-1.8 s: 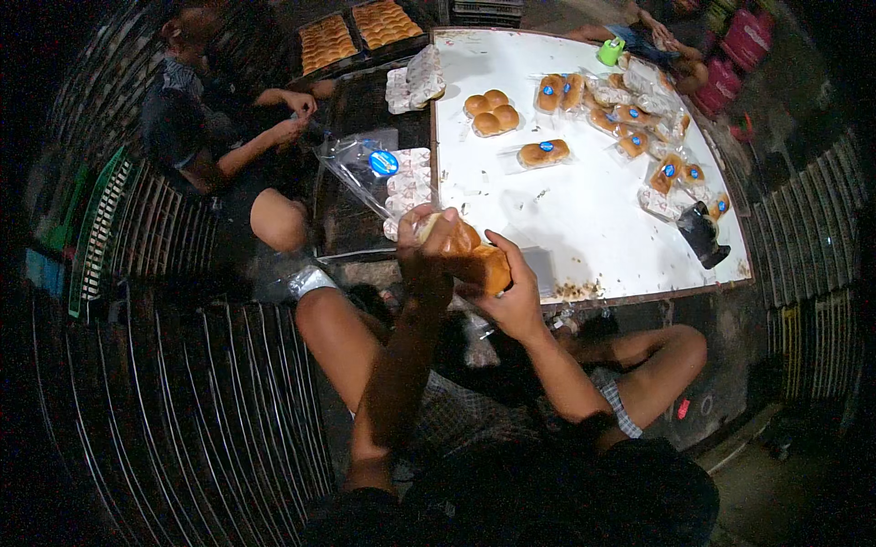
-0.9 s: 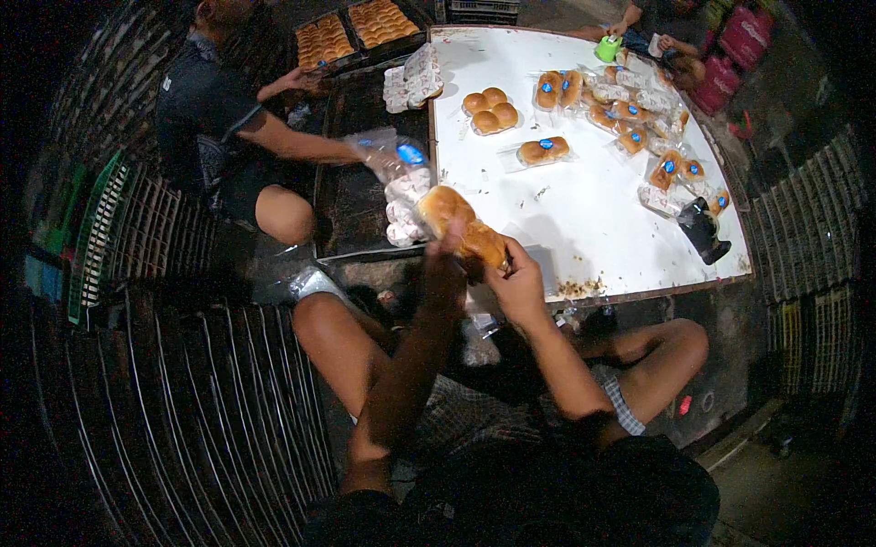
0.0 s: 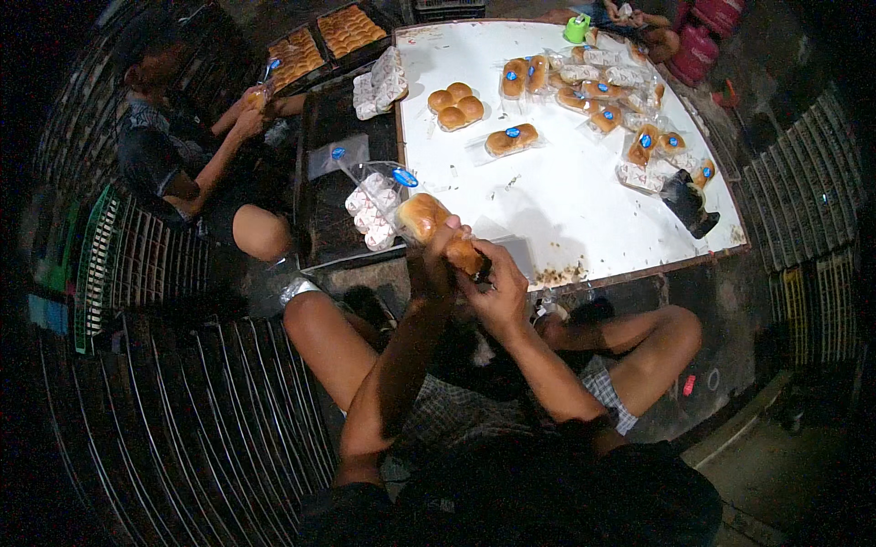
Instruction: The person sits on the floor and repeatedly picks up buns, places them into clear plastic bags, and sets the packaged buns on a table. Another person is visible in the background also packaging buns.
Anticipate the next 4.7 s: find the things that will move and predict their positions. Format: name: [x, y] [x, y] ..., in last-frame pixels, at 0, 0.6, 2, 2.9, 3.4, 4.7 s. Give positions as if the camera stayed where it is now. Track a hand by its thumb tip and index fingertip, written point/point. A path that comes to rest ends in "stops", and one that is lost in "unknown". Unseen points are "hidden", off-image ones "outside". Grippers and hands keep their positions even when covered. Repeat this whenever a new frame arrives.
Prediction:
pair of golden buns: [441, 234] [488, 221] hidden hidden hidden hidden
clear bag with blue label: [408, 202] [487, 218] hidden hidden hidden hidden
pair of golden buns: hidden hidden hidden [355, 206] [355, 206] [476, 253]
clear bag with blue label: hidden hidden [473, 266] [398, 249] [309, 282] [349, 264]
left hand: [446, 219]/[453, 221] [514, 265]/[518, 279] [435, 257]/[423, 275] [383, 242]/[392, 235] [254, 264]/[270, 280] [297, 242]/[313, 249]
right hand: [460, 273]/[476, 242] [505, 246]/[505, 217] [474, 294]/[472, 286] [432, 259]/[440, 274] [345, 248]/[344, 220] [467, 281]/[494, 205]

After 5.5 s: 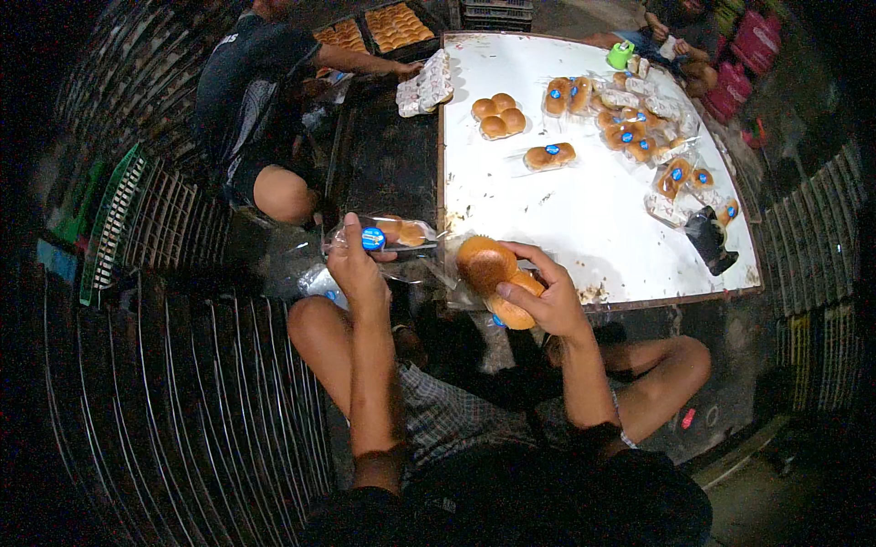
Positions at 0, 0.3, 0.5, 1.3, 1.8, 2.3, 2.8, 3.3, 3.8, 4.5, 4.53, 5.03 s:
pair of golden buns: [498, 279] [494, 287] [496, 287] [506, 273] [489, 283] [491, 285] [473, 285] [457, 282] [460, 271] [443, 263] [444, 261] [439, 256]
clear bag with blue label: [393, 249] [382, 251] [381, 253] [401, 253] [396, 240] [383, 235] [387, 224] [380, 221] [392, 207] [373, 211] stops
left hand: [349, 214]/[367, 225] [336, 215]/[358, 225] [339, 215]/[358, 225] [341, 218]/[360, 229] [380, 215]/[385, 219] [381, 216]/[386, 215] [455, 238]/[427, 228] [447, 245]/[431, 231] [453, 245]/[450, 236] [423, 235]/[434, 234] [426, 235]/[438, 234] [408, 221]/[424, 215]
right hand: [500, 291]/[503, 250] [500, 294]/[497, 256] [505, 292]/[497, 255] [510, 288]/[509, 246] [499, 284]/[496, 251] [502, 288]/[496, 256] [475, 289]/[478, 257] [463, 304]/[470, 251] [464, 302]/[470, 256] [471, 298]/[480, 259] stops

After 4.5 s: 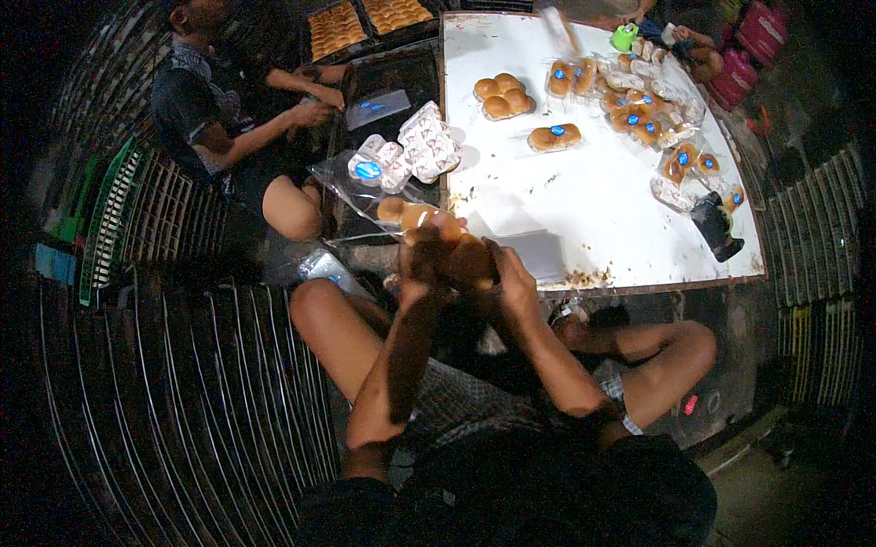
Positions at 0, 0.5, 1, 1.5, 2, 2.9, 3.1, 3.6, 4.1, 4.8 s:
pair of golden buns: [448, 245] [443, 239] [455, 231] [452, 216] [507, 221] hidden hidden hidden hidden hidden
clear bag with blue label: [376, 193] [378, 195] [416, 197] [438, 194] [509, 213] hidden hidden hidden hidden hidden
clear bag with blue label: hidden hidden hidden hidden hidden [506, 259] [499, 255] [493, 254] [468, 253] [343, 259]
left hand: [429, 218]/[442, 217] [410, 204]/[427, 198] [448, 217]/[458, 217] [447, 197]/[469, 196] [524, 250]/[532, 255] [445, 225]/[453, 237] [470, 239]/[467, 255] [472, 224]/[476, 242] [426, 199]/[436, 212] [278, 242]/[298, 258]
right hand: [476, 281]/[485, 243] [475, 277]/[482, 245] [482, 280]/[492, 249] [489, 273]/[502, 233] [524, 259]/[527, 212] [498, 286]/[498, 267] [507, 270]/[502, 256] [507, 254]/[504, 263] [475, 250]/[482, 278] [374, 212]/[379, 205]

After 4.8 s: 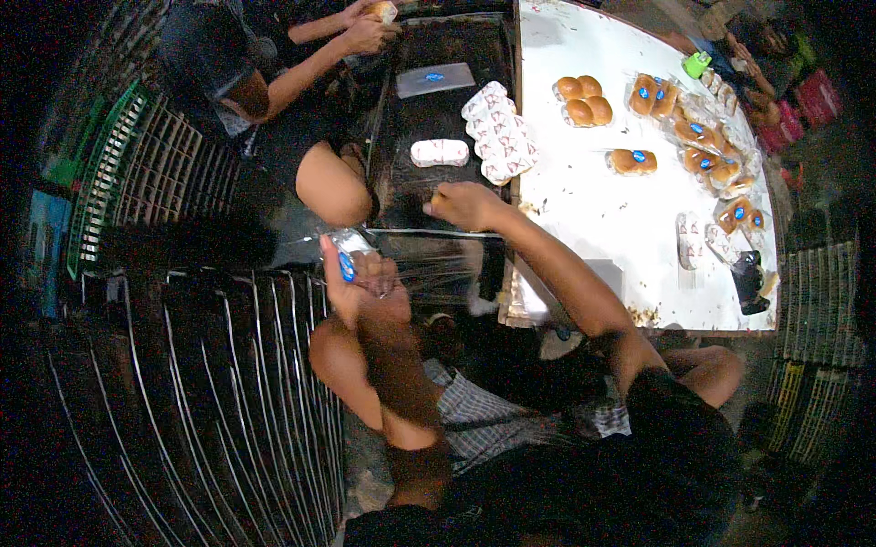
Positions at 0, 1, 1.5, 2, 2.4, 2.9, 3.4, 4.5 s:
pair of golden buns: [445, 204] [616, 253] [534, 272] [516, 240] [505, 245] [556, 231] [579, 324] [662, 159]
clear bag with blue label: [397, 269] [451, 231] [462, 203] [491, 193] [469, 199] [554, 215] [562, 321] [662, 159]
left hand: [319, 244]/[348, 269] [389, 232]/[428, 229] [516, 243]/[522, 230] [538, 251]/[550, 253] [528, 238]/[537, 240] [591, 285]/[590, 279] [515, 237]/[539, 271] [535, 245]/[531, 258]
right hand: [432, 210]/[434, 200] [682, 272]/[656, 255] [599, 287]/[569, 286] [560, 322]/[579, 295] [557, 325]/[577, 294] [577, 303]/[610, 260] [635, 325]/[622, 324] [545, 311]/[548, 289]

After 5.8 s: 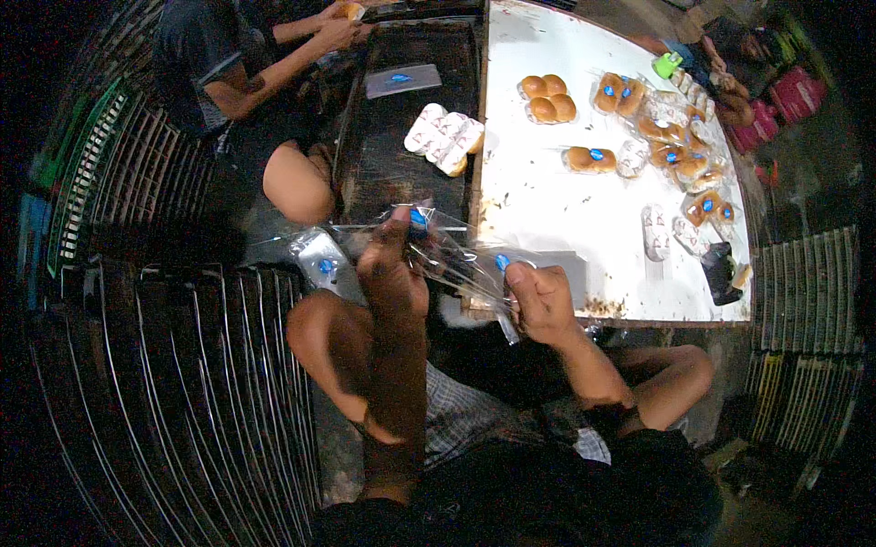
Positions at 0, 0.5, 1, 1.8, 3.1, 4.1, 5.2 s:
pair of golden buns: [461, 149] [450, 148] [526, 188] [643, 270] [523, 291] [501, 275] [501, 269]
clear bag with blue label: [452, 256] [370, 249] [391, 246] [467, 241] [410, 194] [430, 175] [419, 194]
left hand: [396, 213]/[403, 220] [330, 257]/[329, 241] [337, 220]/[364, 238] [425, 217]/[448, 228] [476, 232]/[471, 227] [467, 240]/[490, 244] [492, 233]/[478, 213]
right hand: [507, 268]/[512, 299] [448, 152]/[450, 134] [533, 174]/[523, 166] [645, 282]/[676, 265] [511, 309]/[527, 271] [518, 301]/[544, 251] [513, 300]/[539, 265]

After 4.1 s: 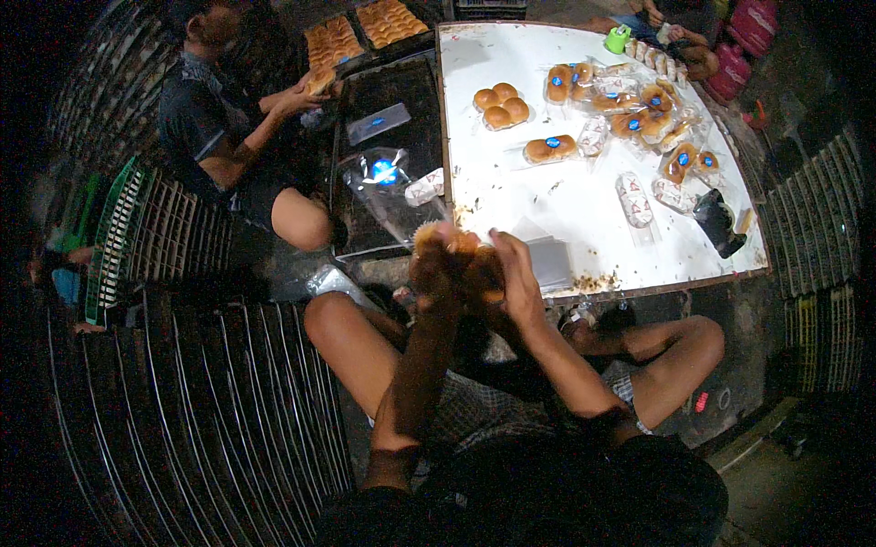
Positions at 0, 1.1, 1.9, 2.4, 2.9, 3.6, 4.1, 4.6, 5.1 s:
pair of golden buns: [460, 261] [460, 256] [455, 241] [458, 218] [442, 235] [540, 273] hidden hidden hidden
clear bag with blue label: [397, 194] [390, 212] [418, 211] [433, 192] [413, 215] [530, 271] hidden hidden hidden
clear bag with blue label: hidden hidden hidden hidden hidden hidden [517, 265] [517, 265] [487, 259]
left hand: [424, 236]/[448, 238] [443, 226]/[435, 214] [446, 226]/[470, 232] [463, 232]/[489, 236] [456, 240]/[459, 233] [485, 248]/[491, 260] [431, 220]/[439, 229] [460, 237]/[458, 256] [476, 236]/[480, 241]
right hand: [480, 281]/[492, 232] [480, 283]/[490, 244] [475, 283]/[487, 242] [489, 282]/[499, 244] [487, 282]/[494, 258] [542, 247]/[537, 238] [608, 182]/[613, 167] [506, 288]/[505, 270] [510, 269]/[506, 265]

